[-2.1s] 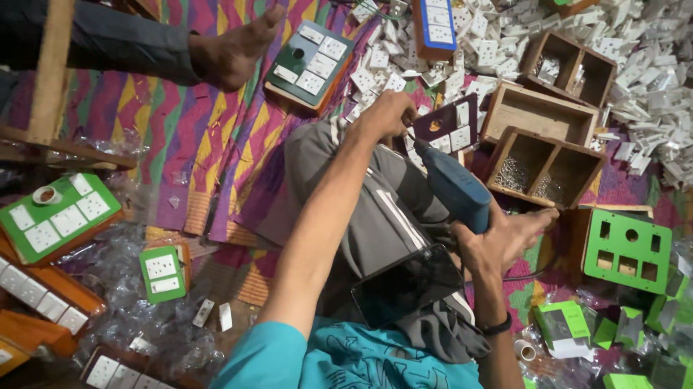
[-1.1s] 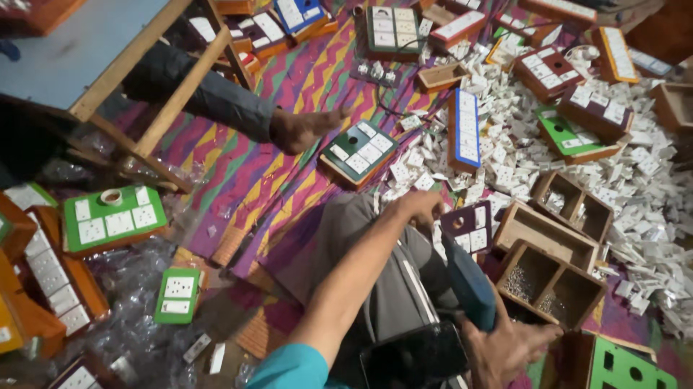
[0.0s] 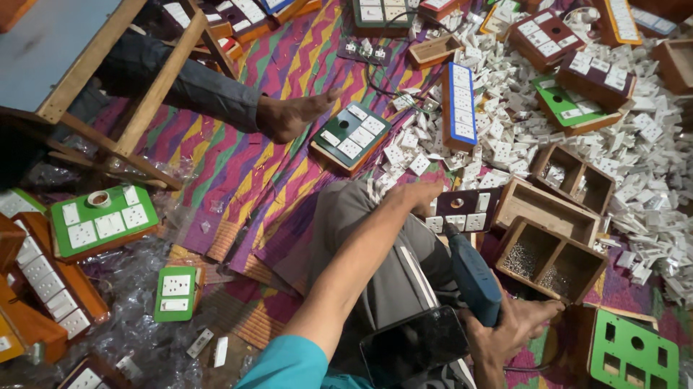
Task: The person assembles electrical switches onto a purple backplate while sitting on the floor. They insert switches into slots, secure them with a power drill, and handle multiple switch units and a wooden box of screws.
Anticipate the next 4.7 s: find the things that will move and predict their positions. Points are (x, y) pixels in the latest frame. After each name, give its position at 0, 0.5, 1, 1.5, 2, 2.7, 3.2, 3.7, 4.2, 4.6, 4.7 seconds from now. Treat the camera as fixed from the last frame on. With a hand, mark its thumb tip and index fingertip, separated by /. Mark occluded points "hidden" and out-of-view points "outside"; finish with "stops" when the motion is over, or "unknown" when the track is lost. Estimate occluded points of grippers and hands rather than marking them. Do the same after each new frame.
purple switch plate: (461, 211) (461, 210) (459, 210) (459, 208) (458, 198) (452, 199) (452, 209) stops
blue power drill: (473, 277) (466, 274) (464, 271) (464, 266) (469, 259) (487, 265) (484, 270) (481, 266) (479, 263) (464, 258) (464, 258)
left hand: (425, 215)/(441, 182) (422, 209)/(439, 185) (423, 207)/(445, 181) (421, 207)/(437, 184) (428, 201)/(438, 175) (439, 196)/(463, 172) (442, 204)/(462, 181) (440, 206)/(462, 184) (428, 196)/(448, 180) stops
right hand: (461, 309)/(495, 280) (454, 307)/(491, 282) (455, 306)/(490, 277) (456, 298)/(490, 267) (468, 294)/(498, 257) (473, 302)/(505, 281) (473, 303)/(501, 287) (468, 300)/(497, 277) (468, 298)/(503, 270) (456, 290)/(492, 253) (455, 293)/(492, 255)

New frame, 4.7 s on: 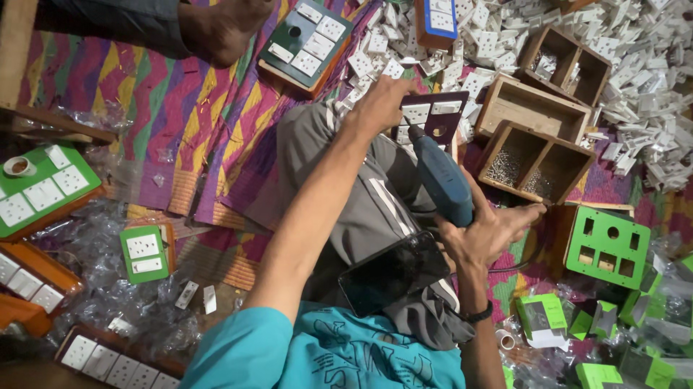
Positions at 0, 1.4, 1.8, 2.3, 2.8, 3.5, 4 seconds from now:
purple switch plate: (431, 121) (432, 124) (432, 123) (438, 123) (439, 127) (441, 128) (453, 95)
blue power drill: (443, 178) (448, 189) (440, 185) (438, 182) (486, 201) (488, 194) (508, 183)
left hand: (401, 106)/(418, 89) (399, 122)/(423, 93) (402, 123)/(423, 90) (406, 119)/(425, 86) (423, 134)/(427, 118) (424, 134)/(441, 108) (445, 104)/(452, 71)
right hand: (434, 217)/(473, 171) (448, 223)/(475, 183) (437, 220)/(465, 176) (437, 217)/(463, 177) (472, 232)/(487, 215) (480, 224)/(506, 200) (492, 224)/(497, 197)

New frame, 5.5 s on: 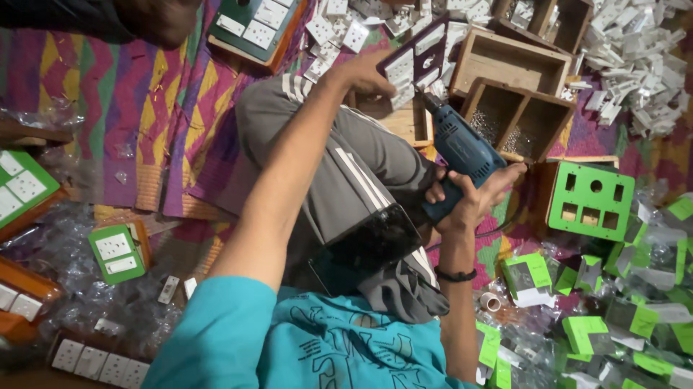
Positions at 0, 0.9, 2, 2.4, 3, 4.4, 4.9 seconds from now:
purple switch plate: (415, 63) (405, 60) (405, 59) (406, 58) (412, 42) (405, 58) (403, 63)
blue power drill: (463, 149) (457, 155) (440, 151) (434, 151) (451, 158) (443, 151) (451, 154)
left hand: (398, 94)/(405, 60) (395, 82)/(392, 58) (387, 84)/(383, 70) (387, 83)/(382, 71) (398, 40)/(386, 43) (395, 86)/(383, 24) (387, 94)/(399, 37)
right hand: (453, 175)/(494, 158) (470, 173)/(454, 168) (439, 175)/(472, 173) (432, 173)/(530, 170) (448, 182)/(510, 161) (448, 175)/(459, 174) (444, 180)/(522, 165)

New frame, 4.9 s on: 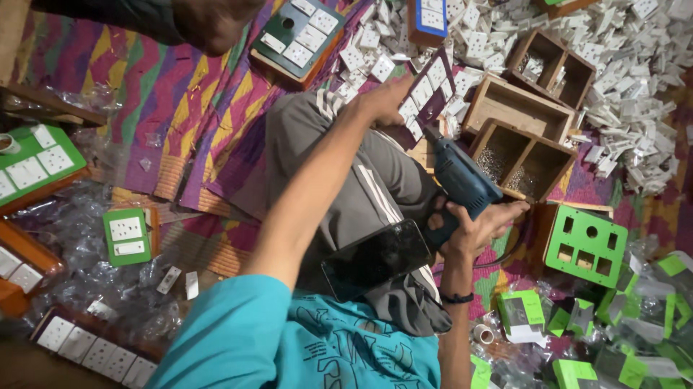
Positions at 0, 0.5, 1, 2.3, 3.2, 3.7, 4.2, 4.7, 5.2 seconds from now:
purple switch plate: (424, 96) (427, 100) (428, 102) (435, 81) (445, 114) (417, 134) (417, 132) (417, 133) (408, 137)
blue power drill: (463, 179) (459, 178) (459, 180) (481, 310) (462, 308) (451, 307) stops
left hand: (406, 121)/(424, 73) (399, 118)/(418, 85) (399, 120)/(418, 85) (408, 93)/(402, 64) (388, 113)/(384, 78) (398, 133)/(393, 102) (396, 130)/(392, 100) (395, 123)/(387, 102) (386, 119)/(384, 107)
right hand: (452, 205)/(525, 201) (460, 206)/(475, 198) (448, 202)/(530, 197) (453, 327)/(496, 308) (483, 106)/(479, 102) (428, 131)/(446, 124) (433, 138)/(446, 126) (428, 143)/(450, 126) (425, 142)/(438, 132)

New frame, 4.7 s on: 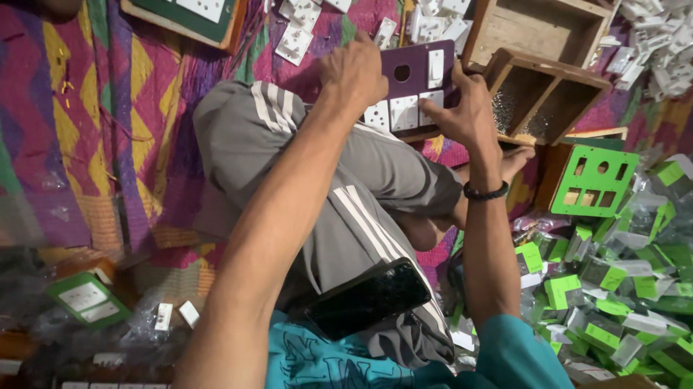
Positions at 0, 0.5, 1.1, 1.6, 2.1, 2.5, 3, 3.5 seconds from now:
purple switch plate: (405, 89) (393, 96) (402, 98) (408, 94) (424, 71) outside outside outside
wooden switchboard base box: (414, 135) (414, 135) (414, 135) (414, 135) (428, 100) (461, 32) outside outside
left hand: (373, 78)/(357, 44) (360, 74)/(354, 52) (366, 65)/(370, 63) (375, 62)/(376, 52) (195, 80)/(186, 64) (150, 214)/(146, 222) (155, 203)/(154, 231) (148, 191)/(160, 227)
right hand: (422, 104)/(448, 72) (419, 106)/(433, 83) (424, 102)/(433, 98) (448, 92)/(436, 95) (475, 67)/(479, 65) (556, 11)/outside outside outside

